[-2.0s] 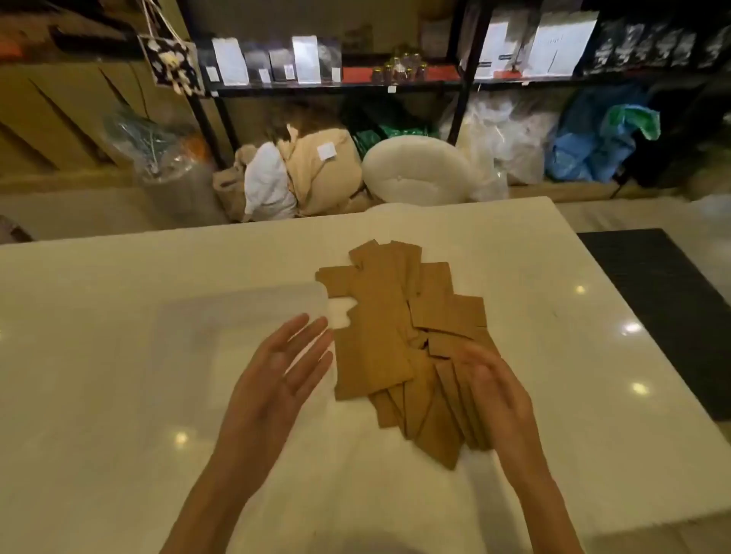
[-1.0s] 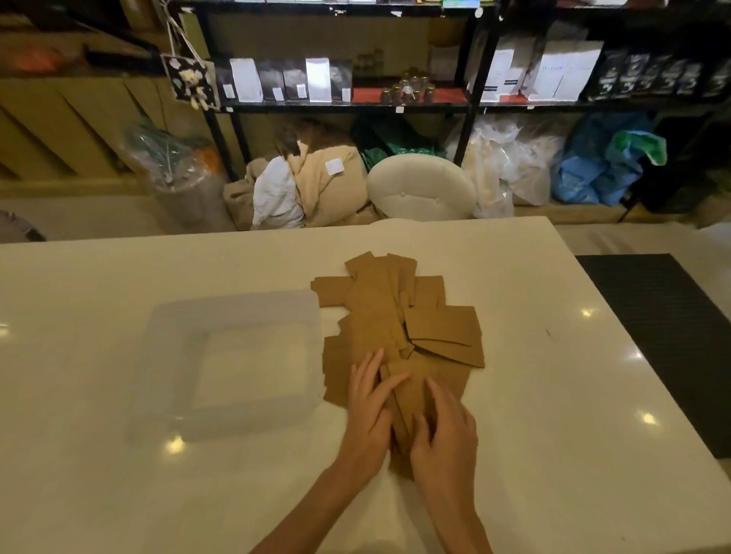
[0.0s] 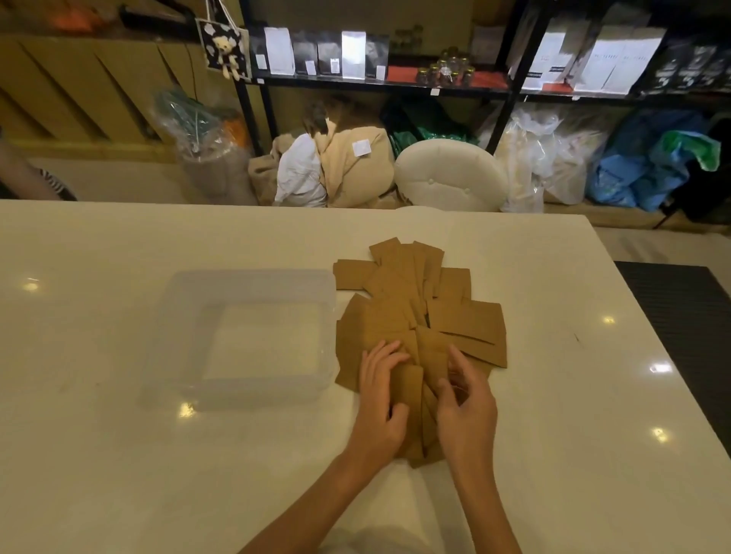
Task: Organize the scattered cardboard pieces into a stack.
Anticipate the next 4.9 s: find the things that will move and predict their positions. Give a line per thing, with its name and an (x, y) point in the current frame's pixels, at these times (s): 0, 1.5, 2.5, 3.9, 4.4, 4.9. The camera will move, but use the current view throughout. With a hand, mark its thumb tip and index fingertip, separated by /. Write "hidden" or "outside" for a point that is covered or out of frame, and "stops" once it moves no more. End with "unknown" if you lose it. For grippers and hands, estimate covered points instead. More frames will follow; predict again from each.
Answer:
stack of brown cardboard sleeves: (418, 400) (417, 396) (427, 409) (397, 459) (391, 447) (390, 440)
left hand: (397, 406)/(406, 355) (385, 374)/(388, 341) (420, 401)/(385, 345) (398, 477)/(406, 424) (371, 457)/(382, 427) (380, 444)/(376, 420)
right hand: (442, 380)/(453, 344) (427, 396)/(433, 370) (413, 414)/(433, 377) (422, 470)/(414, 406) (396, 466)/(435, 408) (407, 422)/(406, 415)

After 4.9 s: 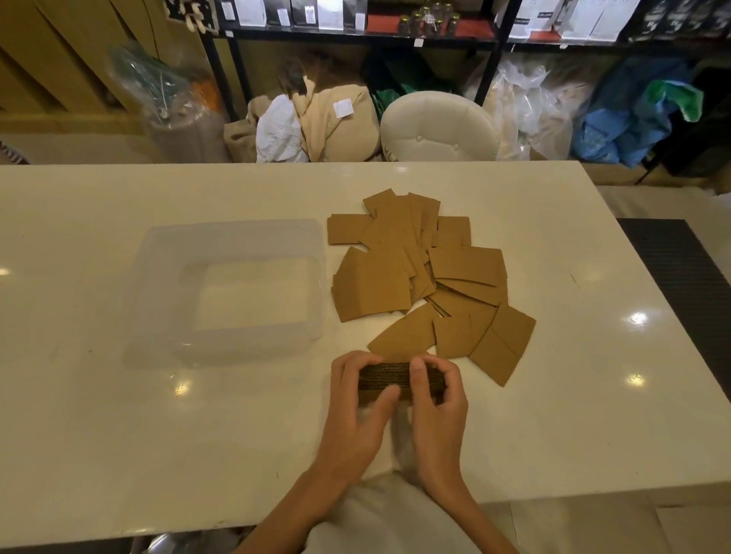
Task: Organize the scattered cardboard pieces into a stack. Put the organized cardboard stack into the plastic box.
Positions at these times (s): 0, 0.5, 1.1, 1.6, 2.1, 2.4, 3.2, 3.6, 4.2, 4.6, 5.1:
stack of brown cardboard sleeves: (400, 379) (396, 382) (397, 376) (398, 387) (404, 380) (397, 356) (386, 382) (359, 387) (104, 299) (222, 254) (214, 271)
left hand: (391, 383)/(385, 362) (352, 357)/(358, 329) (363, 355)/(349, 320) (357, 360)/(371, 346) (386, 340)/(397, 330) (393, 328)/(382, 316) (344, 351)/(366, 350) (351, 404)/(341, 346) outside/(38, 230) (88, 228)/(89, 190) (173, 288)/(163, 224)
right hand: (415, 362)/(414, 355) (436, 362)/(432, 336) (437, 364)/(437, 338) (431, 366)/(419, 351) (407, 384)/(422, 345) (443, 331)/(423, 321) (417, 358)/(407, 342) (361, 400)/(365, 361) (127, 274)/(123, 279) (211, 238)/(236, 226) (210, 267)/(243, 253)

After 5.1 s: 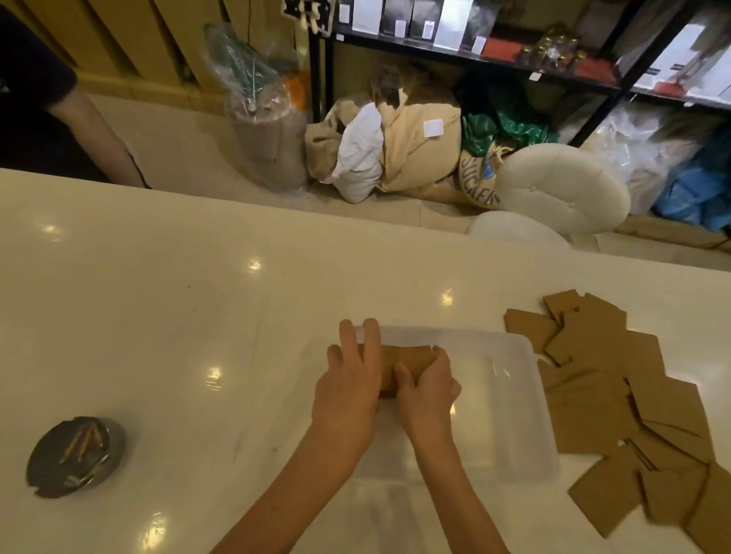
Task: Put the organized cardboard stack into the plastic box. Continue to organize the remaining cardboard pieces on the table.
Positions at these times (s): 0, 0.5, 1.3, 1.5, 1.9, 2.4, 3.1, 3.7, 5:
stack of brown cardboard sleeves: hidden hidden hidden hidden hidden hidden (689, 489) (675, 482) (690, 517)
left hand: (367, 393)/(367, 322) (344, 406)/(357, 336) (428, 417)/(422, 418) (410, 413)/(399, 403) (406, 410)/(390, 400) (473, 407)/(456, 387) (661, 510)/(622, 482) (700, 533)/(630, 476) (683, 525)/(646, 485)
right hand: (400, 368)/(426, 350) (408, 358)/(453, 339) (466, 363)/(454, 356) (445, 352)/(424, 352) (452, 348)/(441, 338) (510, 384)/(487, 353) outside (686, 403)/(680, 362) (712, 482)/(701, 443)

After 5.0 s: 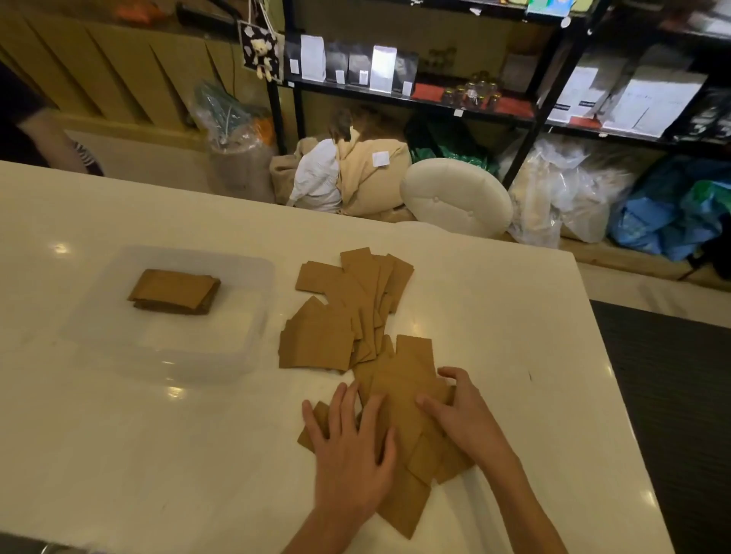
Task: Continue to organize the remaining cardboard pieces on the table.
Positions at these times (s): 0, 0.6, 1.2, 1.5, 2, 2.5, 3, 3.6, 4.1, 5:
stack of brown cardboard sleeves: (402, 428) (402, 435) (386, 455) (406, 467) (367, 476) (358, 474) (382, 433) (344, 419) (368, 418) (400, 426)
left hand: (390, 433)/(379, 404) (383, 430)/(381, 407) (347, 428)/(341, 385) (337, 420)/(343, 389) (314, 419)/(324, 396) (327, 424)/(330, 393) (372, 393)/(349, 356) (361, 406)/(329, 379) (394, 404)/(350, 359) (398, 429)/(396, 389)
right hand: (416, 392)/(435, 370) (513, 373)/(510, 371) (388, 433)/(403, 396) (420, 441)/(418, 429) (370, 442)/(381, 414) (353, 449)/(363, 426) (390, 410)/(389, 386) (391, 401)/(409, 372) (417, 419)/(406, 389) (428, 433)/(429, 403)

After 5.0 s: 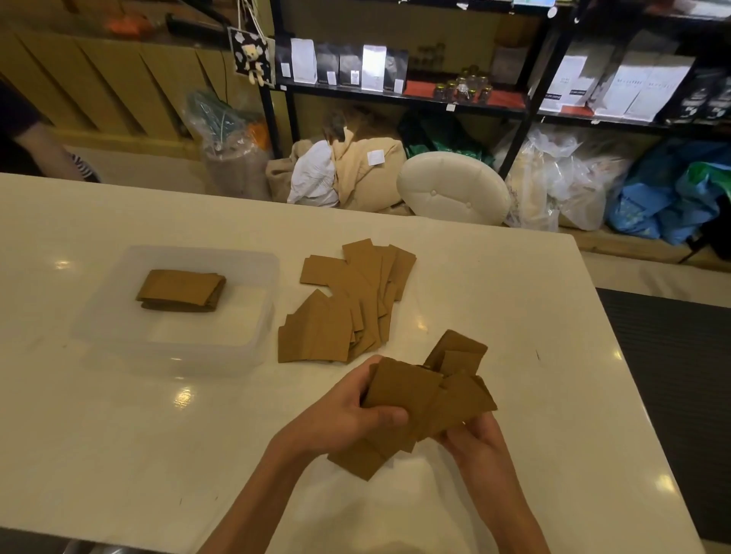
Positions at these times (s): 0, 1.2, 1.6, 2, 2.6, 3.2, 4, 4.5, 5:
stack of brown cardboard sleeves: (413, 406) (406, 416) (376, 417) (405, 403) (411, 409) (413, 411) (427, 407) (404, 376) (394, 396)
left hand: (413, 407)/(409, 368) (404, 425)/(400, 395) (366, 438)/(339, 380) (379, 377)/(380, 363) (389, 375)/(391, 364) (384, 373)/(391, 353) (415, 369)/(425, 358) (365, 338)/(382, 345) (361, 370)/(375, 365)
right hand: (442, 411)/(441, 382) (423, 393)/(425, 387) (427, 395)/(420, 395) (424, 392)/(443, 375) (439, 384)/(450, 359) (452, 393)/(463, 361) (428, 414)/(428, 373) (439, 365)/(437, 342) (431, 377)/(418, 370)

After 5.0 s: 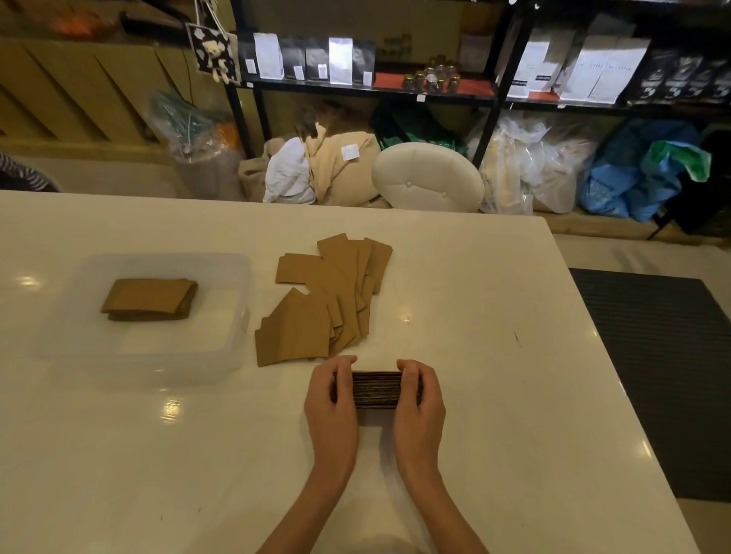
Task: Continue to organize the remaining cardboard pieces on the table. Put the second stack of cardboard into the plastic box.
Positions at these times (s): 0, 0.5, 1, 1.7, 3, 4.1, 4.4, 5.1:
stack of brown cardboard sleeves: (376, 390) (379, 396) (383, 400) (262, 395) (97, 335) (139, 340) (134, 340) (131, 344)
left hand: (341, 366)/(355, 359) (338, 358)/(358, 351) (348, 363)/(360, 348) (246, 362)/(268, 353) (51, 351)/(57, 280) (118, 328)/(141, 319) (121, 330)/(138, 327) (126, 323)/(150, 320)
right hand: (412, 367)/(398, 361) (420, 366)/(405, 347) (421, 371)/(422, 343) (271, 408)/(289, 348) (124, 345)/(166, 345) (150, 346)/(167, 347) (139, 340)/(157, 346) (147, 292)/(149, 283)

